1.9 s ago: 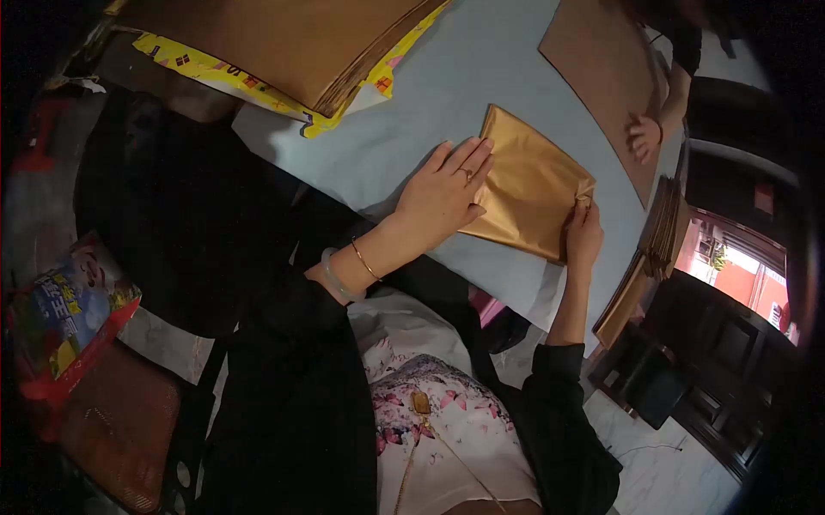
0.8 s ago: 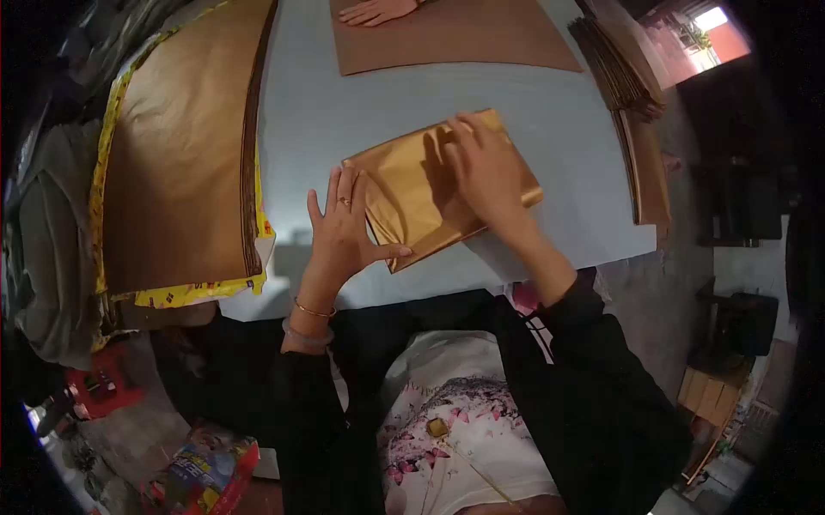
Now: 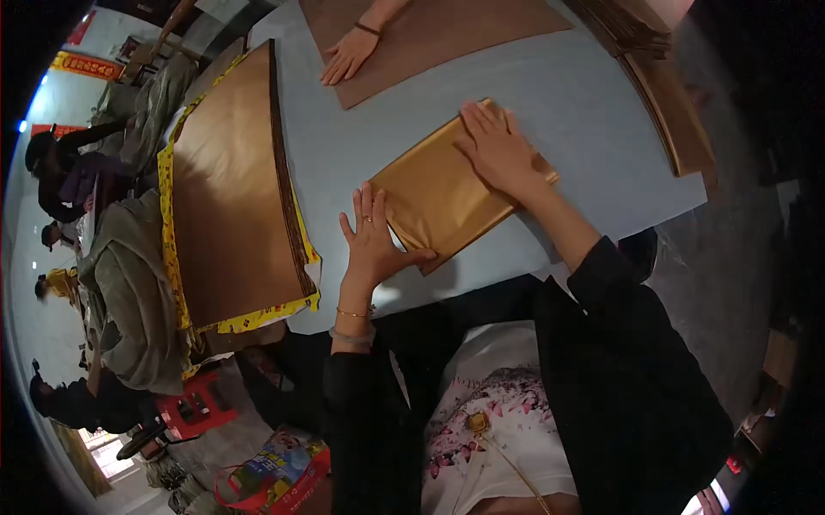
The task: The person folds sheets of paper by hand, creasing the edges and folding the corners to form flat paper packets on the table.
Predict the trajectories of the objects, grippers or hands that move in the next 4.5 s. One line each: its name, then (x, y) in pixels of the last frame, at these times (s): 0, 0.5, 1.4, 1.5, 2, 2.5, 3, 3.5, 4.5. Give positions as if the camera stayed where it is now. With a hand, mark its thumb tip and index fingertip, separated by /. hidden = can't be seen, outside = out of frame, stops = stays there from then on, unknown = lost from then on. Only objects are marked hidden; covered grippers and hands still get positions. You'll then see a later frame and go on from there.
right hand: (458, 141)/(465, 110) (398, 192)/(393, 156) (564, 163)/(562, 158) (557, 165)/(555, 166) (550, 170)/(556, 171) (549, 168)/(558, 169) (546, 173)/(557, 169) (516, 166)/(518, 149) (502, 157)/(505, 120)

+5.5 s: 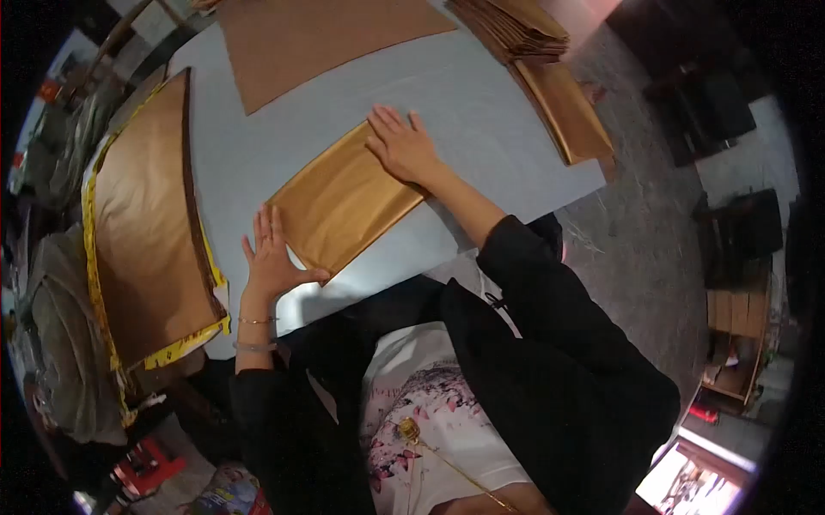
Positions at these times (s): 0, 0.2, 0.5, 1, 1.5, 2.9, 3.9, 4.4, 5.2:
folded gold paper packet: (344, 198) (349, 195) (349, 192) (347, 195) (381, 212) (575, 112) (564, 109) (562, 100) (562, 100)
right hand: (372, 141)/(376, 114) (338, 182)/(339, 145) (318, 250)/(306, 217) (427, 189)/(428, 163) (436, 279)/(419, 281) (606, 142)/(602, 141) (608, 132)/(603, 128) (627, 145)/(623, 142) (194, 301)/(181, 303)

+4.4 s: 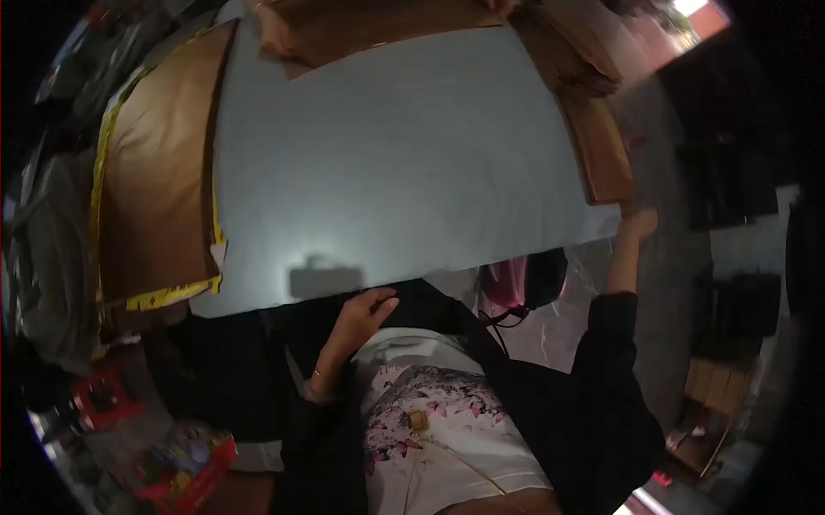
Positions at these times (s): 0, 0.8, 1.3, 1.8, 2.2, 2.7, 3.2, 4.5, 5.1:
large gold and brown paper sheet: (160, 161) (160, 161) (176, 204) (177, 195) (177, 192) (174, 185) stops
left hand: (393, 299)/(390, 289) (164, 273)/(161, 264) (176, 275)/(172, 267) (180, 284)/(178, 279) (177, 278)/(175, 277) (178, 279)/(177, 278) (182, 285)/(176, 282) (180, 281)/(178, 281) (177, 279)/(174, 277)
right hand: (651, 201)/(647, 197) (189, 254)/(176, 254) (205, 256)/(195, 258) (195, 251)/(190, 251) (201, 253)/(181, 252) (198, 251)/(192, 252) (193, 254)/(189, 253) (201, 256)/(195, 256) (179, 252)/(181, 250)

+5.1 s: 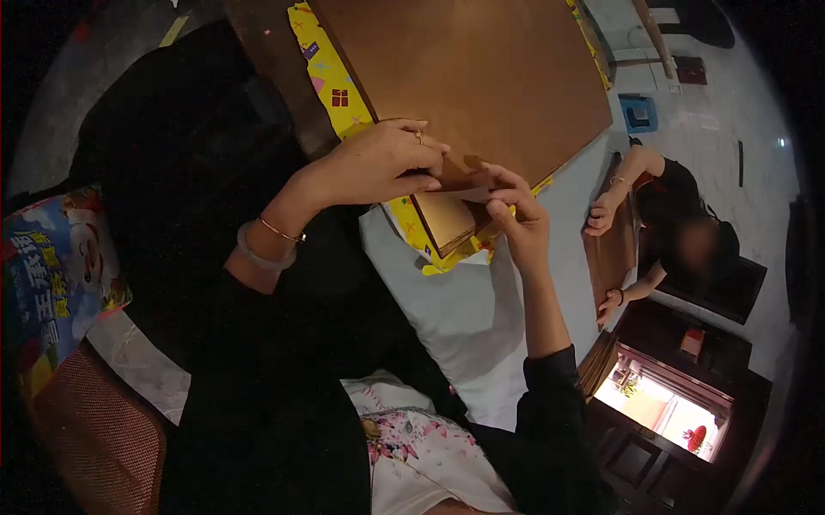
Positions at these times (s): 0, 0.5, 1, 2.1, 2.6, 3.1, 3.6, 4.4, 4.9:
large gold and brown paper sheet: (467, 71) (471, 62) (472, 65) (464, 65) (463, 63) (457, 63) (465, 64) (664, 189) (734, 454)
left hand: (429, 184)/(427, 174) (440, 179)/(436, 170) (435, 174)/(434, 165) (451, 190)/(454, 155) (463, 177)/(459, 163) (454, 169)/(445, 158) (456, 170)/(459, 155) (620, 358)/(626, 343) unknown
right hand: (487, 207)/(484, 203) (496, 188)/(496, 184) (496, 189)/(500, 190) (493, 176)/(495, 179) (489, 176)/(491, 177) (482, 175)/(486, 174) (487, 189)/(513, 178) (571, 236)/(586, 233) (645, 303)/(659, 299)

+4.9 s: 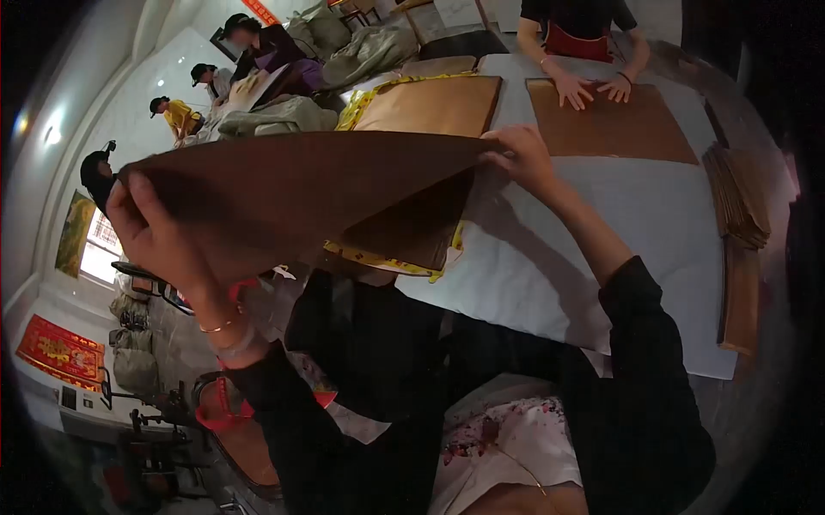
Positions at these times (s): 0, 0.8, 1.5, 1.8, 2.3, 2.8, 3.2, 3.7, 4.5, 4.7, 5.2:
large gold and brown paper sheet: (316, 200) (324, 196) (340, 206) (386, 151) (547, 192) (630, 256) (539, 212) (535, 227) (558, 252) stops
left hand: (134, 174)/(137, 167) (54, 154)/(57, 157) (90, 184)/(90, 187) (86, 162)/(96, 158) (238, 247)/(209, 203) (423, 326)/(454, 305) (397, 332)/(408, 324) (414, 338)/(424, 339) (412, 334)/(418, 329) (411, 330)/(419, 322) (418, 337)/(415, 325)
right hand: (485, 158)/(485, 142) (547, 148)/(551, 140) (575, 120)/(572, 118) (693, 67)/(685, 60) unknown

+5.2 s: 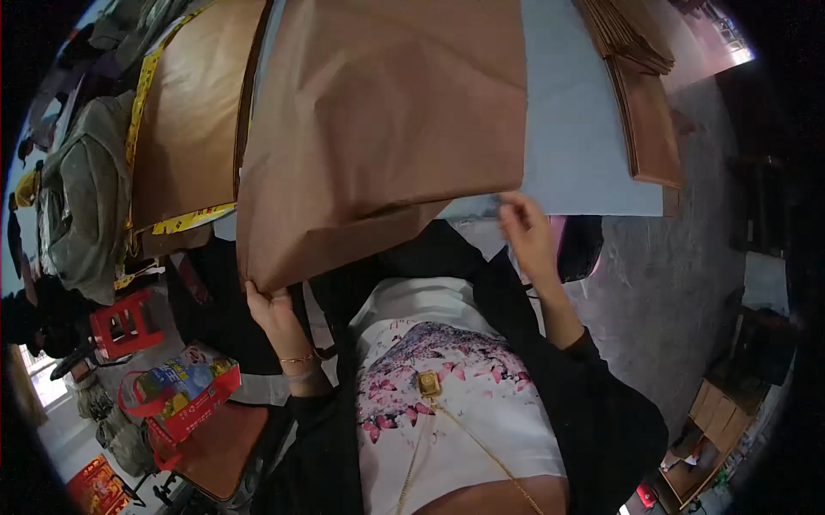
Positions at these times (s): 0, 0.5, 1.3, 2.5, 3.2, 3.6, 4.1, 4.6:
large gold and brown paper sheet: (387, 109) (389, 103) (405, 128) (411, 153) (367, 145) (381, 99) (400, 113) (397, 110)
left hand: (258, 279)/(255, 265) (254, 268)/(258, 256) (290, 309)/(300, 294) (283, 311)/(291, 297) (248, 258)/(226, 240) (268, 191)/(267, 181) (279, 172)/(283, 191) (272, 184)/(281, 196)
right hand: (502, 213)/(499, 204) (521, 154)/(516, 155) (570, 176)/(580, 154) (561, 218)/(548, 206) (582, 183)/(569, 175) (582, 155)/(570, 153) (568, 148)/(574, 165) (579, 120)/(563, 130)

